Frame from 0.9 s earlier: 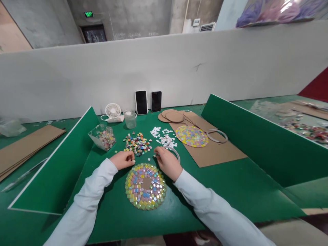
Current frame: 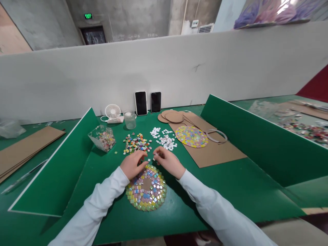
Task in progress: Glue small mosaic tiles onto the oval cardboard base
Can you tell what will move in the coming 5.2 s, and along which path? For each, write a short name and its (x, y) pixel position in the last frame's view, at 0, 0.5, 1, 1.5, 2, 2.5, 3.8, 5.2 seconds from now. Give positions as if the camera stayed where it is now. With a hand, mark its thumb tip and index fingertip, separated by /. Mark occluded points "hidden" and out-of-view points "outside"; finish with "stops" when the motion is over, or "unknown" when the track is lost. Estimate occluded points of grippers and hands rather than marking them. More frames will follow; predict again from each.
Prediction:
small square mosaic tile: hidden hidden hidden hidden hidden hidden (135, 146) (144, 157)
left hand: (147, 161)/(148, 158) (151, 163)/(151, 162) (149, 160)/(147, 161) (150, 163)/(149, 164) (150, 161)/(148, 163) (147, 160)/(147, 162) (135, 146)/(134, 150) (147, 158)/(146, 162)
right hand: (155, 156)/(154, 155) (150, 158)/(151, 158) (153, 158)/(145, 152) (152, 160)/(145, 149) (151, 161)/(144, 154) (152, 161)/(149, 162) (156, 153)/(153, 155) (148, 160)/(144, 159)

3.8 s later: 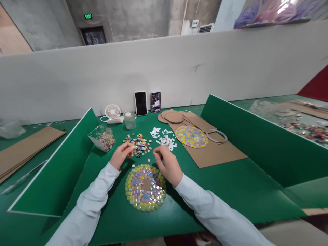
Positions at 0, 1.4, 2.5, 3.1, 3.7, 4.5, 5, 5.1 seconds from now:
small square mosaic tile: (134, 146) (144, 157) (147, 158) stops
left hand: (135, 147)/(134, 151) (146, 158)/(145, 163) (146, 155)/(142, 158) (148, 159)/(144, 160) (146, 157)/(147, 159) (147, 157)/(148, 159) (148, 159)/(149, 160) (148, 160)/(149, 162)
right hand: (156, 154)/(153, 156) (148, 160)/(144, 160) (150, 158)/(142, 153) (149, 158)/(143, 150) (149, 157)/(146, 158) (149, 157)/(147, 157) (150, 159)/(148, 161) (149, 160)/(148, 163)

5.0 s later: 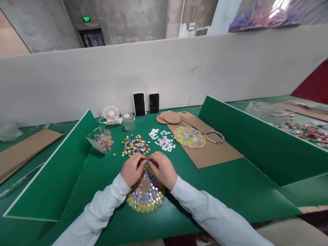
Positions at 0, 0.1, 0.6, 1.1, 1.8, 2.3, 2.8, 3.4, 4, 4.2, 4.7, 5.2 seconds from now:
small square mosaic tile: (147, 159) (146, 160) (145, 160) (142, 158) (140, 156) (142, 157) (143, 159) (147, 159) stops
left hand: (146, 161)/(148, 161) (146, 161)/(148, 163) (146, 159)/(144, 164) (142, 154)/(140, 159) (141, 153)/(140, 154) (142, 154)/(142, 154) (144, 155)/(142, 156) (148, 159)/(145, 160) stops
right hand: (149, 161)/(146, 163) (148, 161)/(147, 165) (147, 161)/(147, 166) (149, 160)/(146, 164) (156, 165)/(148, 161) (156, 167)/(144, 151) (151, 160)/(148, 159) (148, 161)/(146, 163) stops

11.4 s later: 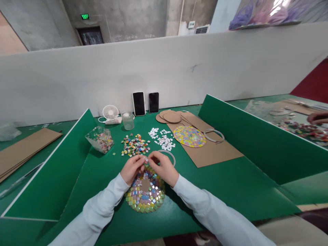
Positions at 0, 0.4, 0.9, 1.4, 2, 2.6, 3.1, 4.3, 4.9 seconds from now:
small square mosaic tile: (147, 160) (147, 159) (143, 155) (143, 157) (143, 153) (146, 154) (146, 154) (149, 154) (150, 157)
left hand: (147, 157)/(147, 161) (147, 157)/(145, 159) (144, 157)/(144, 156) (144, 155)/(143, 159) (138, 148)/(144, 154) (135, 147)/(148, 155) (137, 147)/(148, 155) (134, 147)/(152, 155) (138, 150)/(150, 158)
right hand: (149, 160)/(149, 163) (150, 160)/(149, 163) (167, 145)/(166, 148) (169, 146)/(166, 146) (168, 146)/(164, 144) (152, 154)/(153, 154) (168, 145)/(170, 148) (151, 156)/(150, 155) (150, 159)/(150, 159)

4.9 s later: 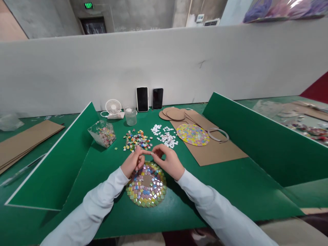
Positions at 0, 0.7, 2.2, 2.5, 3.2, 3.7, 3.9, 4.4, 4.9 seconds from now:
left hand: (141, 145)/(153, 154) (143, 181)/(144, 181) (150, 143)/(155, 144) (135, 149)/(139, 148) (135, 153)/(138, 152) stops
right hand: (153, 154)/(152, 154) (153, 153)/(155, 153) (162, 144)/(162, 143) (149, 167)/(147, 166) (145, 179)/(143, 177) stops

